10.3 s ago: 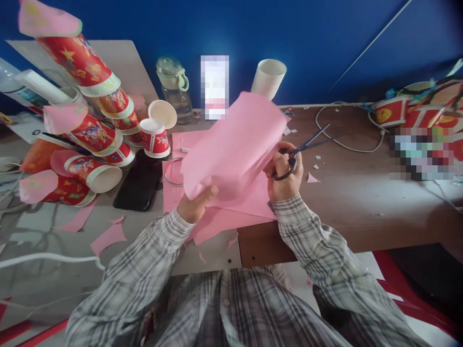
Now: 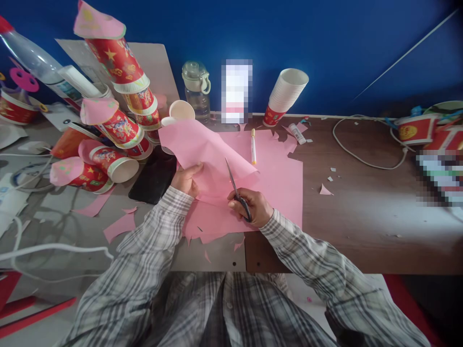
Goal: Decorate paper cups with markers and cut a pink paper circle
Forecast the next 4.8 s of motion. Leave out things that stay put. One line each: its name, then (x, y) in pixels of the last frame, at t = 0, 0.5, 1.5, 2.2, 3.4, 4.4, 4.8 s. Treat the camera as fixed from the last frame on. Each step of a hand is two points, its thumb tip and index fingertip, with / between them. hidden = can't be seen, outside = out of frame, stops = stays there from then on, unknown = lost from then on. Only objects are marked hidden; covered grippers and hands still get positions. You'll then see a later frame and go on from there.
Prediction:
pink paper sheet: (210, 157) (209, 156) (205, 153) (213, 157) (232, 156) (240, 158) (242, 158)
left hand: (203, 160)/(196, 153) (203, 160)/(197, 149) (202, 160)/(196, 147) (210, 165)/(206, 157) (223, 170)/(218, 167) (220, 167)/(216, 163) (219, 167)/(215, 168)
right hand: (218, 207)/(230, 201) (217, 209)/(229, 203) (216, 212)/(230, 207) (222, 207)/(230, 207) (216, 193)/(229, 189) stops

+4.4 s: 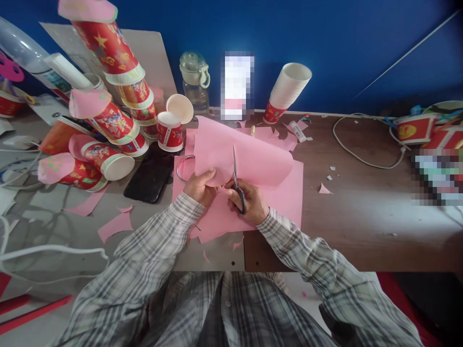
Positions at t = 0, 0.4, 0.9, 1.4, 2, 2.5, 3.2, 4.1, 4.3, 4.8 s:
pink paper sheet: (240, 156) (242, 156) (250, 143) (248, 146) (240, 160) (243, 161) (243, 161) (237, 163) (239, 164) (251, 162)
pink paper circle: hidden hidden hidden (212, 164) (211, 162) (212, 165) (210, 164) (205, 163) (205, 163) (201, 164)
left hand: (219, 165)/(215, 161) (218, 165)/(214, 166) (215, 164)/(209, 161) (209, 161)/(207, 155) (206, 156)/(204, 151) (213, 159)/(210, 157) (210, 160)/(208, 156) (202, 157)/(201, 153) (201, 158)/(200, 151) (199, 158)/(202, 144)

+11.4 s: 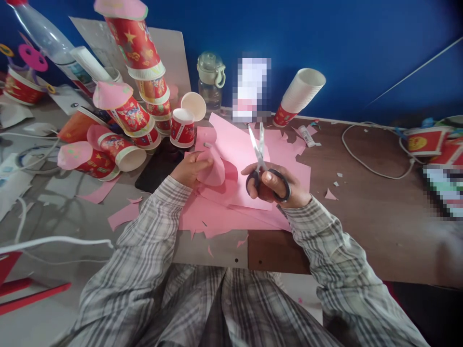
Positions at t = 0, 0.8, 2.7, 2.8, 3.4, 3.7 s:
pink paper sheet: (245, 159) (241, 157) (255, 197) (256, 201) (254, 195) (256, 194)
black-handled scissors: (261, 164) (249, 178) (299, 155) (310, 160) (304, 161) (311, 169)
pink paper circle: (211, 168) (218, 169) hidden (219, 193) (228, 166) (224, 163)
right hand: (255, 173)/(243, 179) (245, 195)/(238, 193) (271, 170)/(269, 164) (281, 172)/(280, 168) (280, 168)/(293, 161) (302, 179)/(278, 176)

